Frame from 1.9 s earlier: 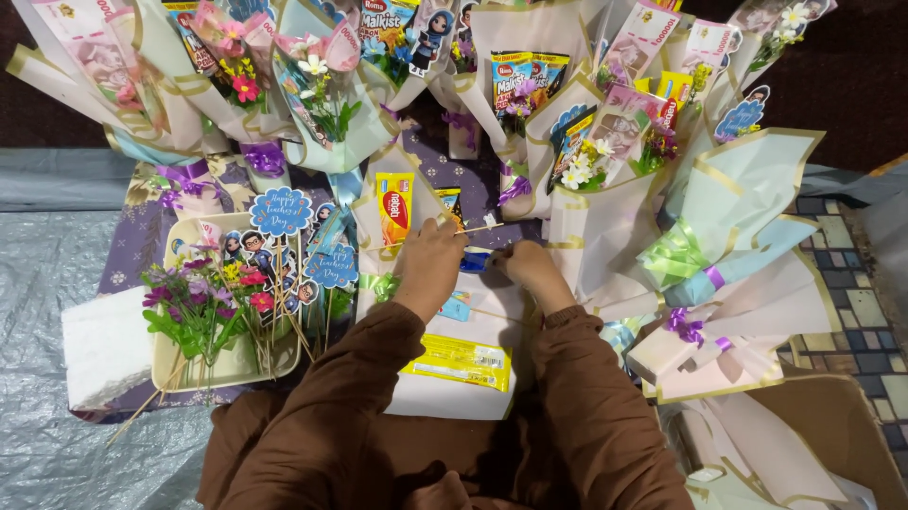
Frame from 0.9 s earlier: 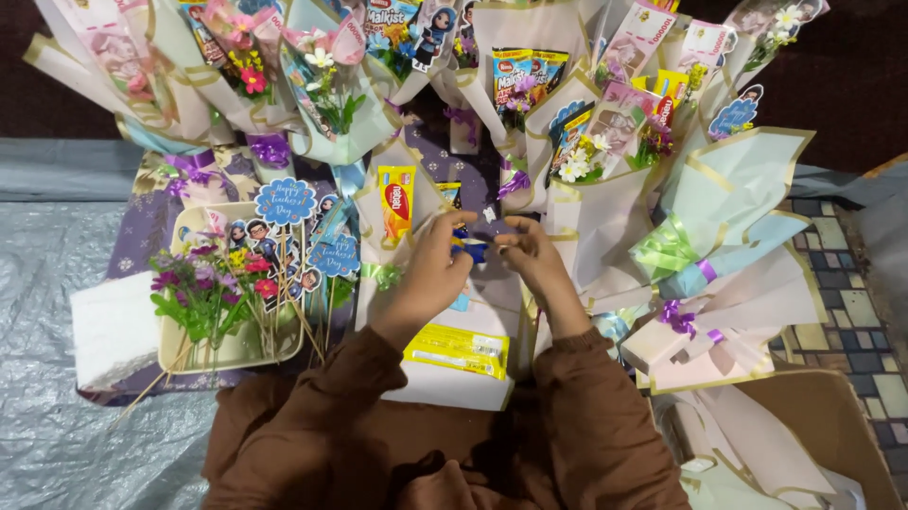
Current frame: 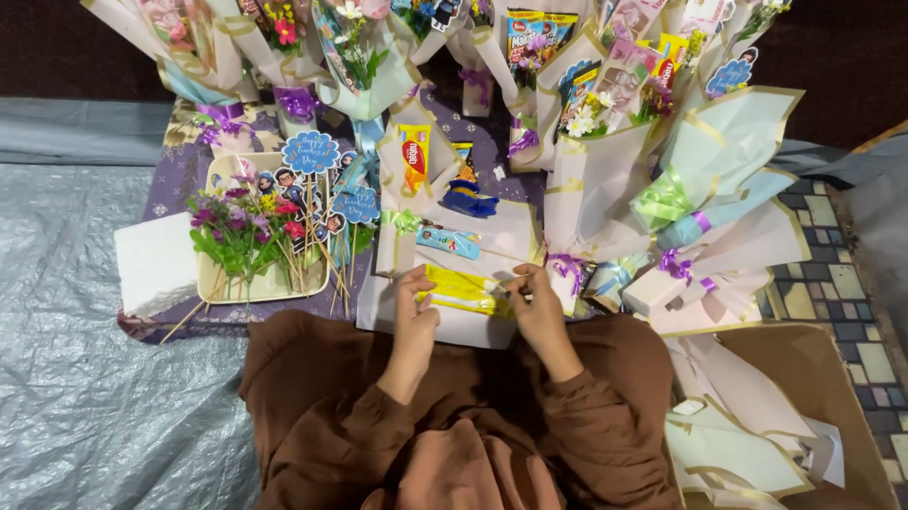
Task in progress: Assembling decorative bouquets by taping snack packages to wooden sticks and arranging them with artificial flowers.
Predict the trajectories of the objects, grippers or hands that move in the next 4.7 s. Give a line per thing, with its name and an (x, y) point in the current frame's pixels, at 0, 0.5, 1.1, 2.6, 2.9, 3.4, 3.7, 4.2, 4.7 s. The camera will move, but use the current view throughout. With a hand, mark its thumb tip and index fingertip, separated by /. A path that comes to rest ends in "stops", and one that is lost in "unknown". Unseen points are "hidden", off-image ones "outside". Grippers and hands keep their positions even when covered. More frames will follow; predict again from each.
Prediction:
thin wooden skewer: (480, 285) (486, 290) (489, 295) (463, 299) (466, 301) (466, 300) (474, 301) stops
yellow snack packet: (465, 290) (465, 290) (472, 296) (440, 300) stops
right hand: (512, 293)/(517, 271) (527, 301)/(523, 278) (527, 308)/(523, 289) (498, 301)/(493, 283) (497, 300)/(492, 283) (497, 304)/(492, 285) (525, 290)/(522, 268) (501, 303)/(500, 284) (496, 306)/(491, 285)

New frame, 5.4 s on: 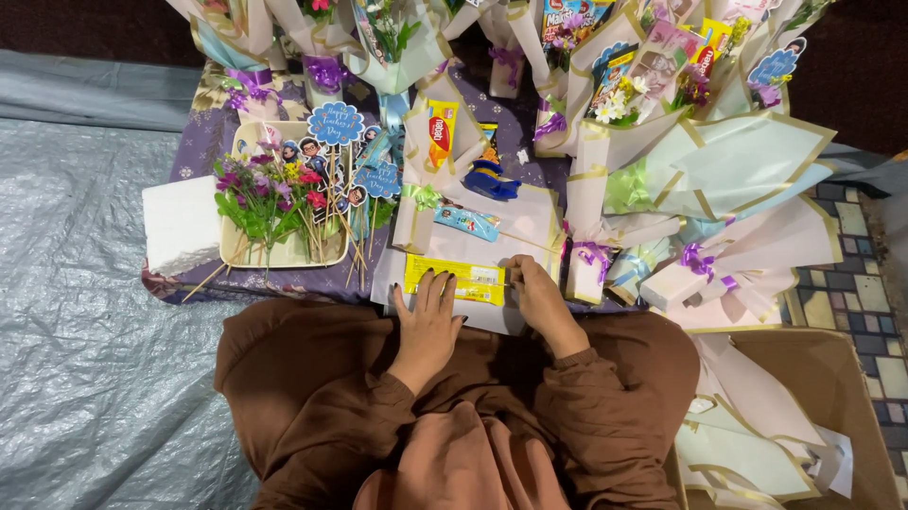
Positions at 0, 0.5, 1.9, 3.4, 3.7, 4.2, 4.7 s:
left hand: (461, 315)/(454, 278) (471, 317)/(468, 283) (478, 324)/(470, 285) (479, 333)/(483, 291) (479, 333)/(482, 290) (485, 338)/(486, 288) (486, 339)/(482, 282)
right hand: (517, 285)/(510, 266) (519, 286)/(512, 267) (496, 279)/(499, 293) (502, 287)/(492, 281) stops

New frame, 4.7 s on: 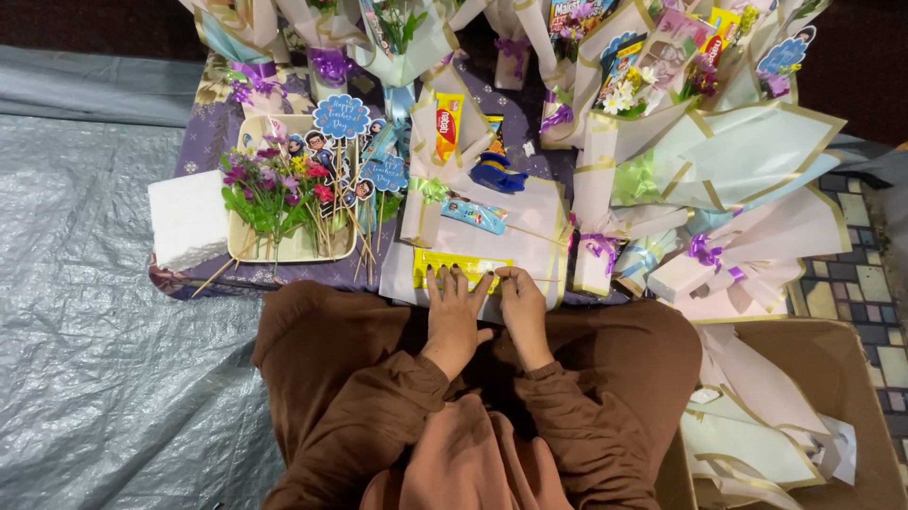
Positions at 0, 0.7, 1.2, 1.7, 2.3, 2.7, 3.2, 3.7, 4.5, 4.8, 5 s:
left hand: (491, 331)/(486, 275) (489, 341)/(485, 278) (482, 341)/(485, 283) (489, 339)/(477, 282) (472, 281)/(469, 257) (490, 187)/(503, 168) (495, 166)/(498, 160) (487, 172)/(496, 165) stops
right hand: (509, 283)/(497, 276) (512, 291)/(495, 277) (502, 291)/(493, 264) (523, 254)/(512, 238) (532, 216)/(522, 210) (535, 194)/(520, 179) (515, 189)/(510, 181) (516, 181)/(515, 181) (521, 192)/(526, 193) stops

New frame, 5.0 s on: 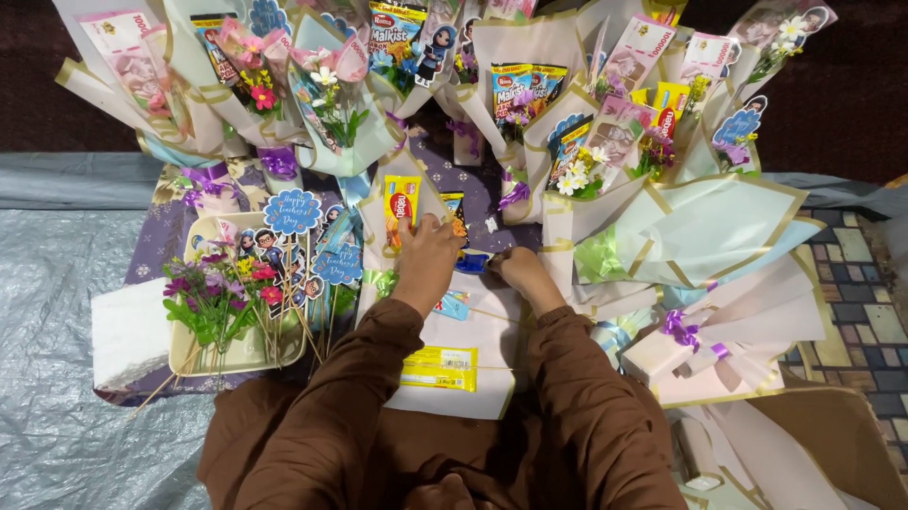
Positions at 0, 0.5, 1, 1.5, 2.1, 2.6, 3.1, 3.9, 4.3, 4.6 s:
strip of clear tape: (478, 252) (481, 255) (472, 315) (462, 369) (450, 384) (463, 355) (446, 361) stops
left hand: (450, 252)/(463, 245) (448, 254)/(462, 247) (469, 339)/(468, 316) (458, 382)/(457, 378) (446, 401)/(446, 400) (438, 409)/(439, 412) (438, 402)/(435, 367) (440, 404)/(444, 371) (445, 406)/(446, 376) (447, 405)/(447, 376)
right hand: (492, 264)/(497, 264) (501, 269)/(501, 273) (481, 314)/(484, 315) (467, 362)/(467, 360) (455, 377)/(456, 376) (478, 351)/(476, 351) (457, 358)/(456, 357) stops

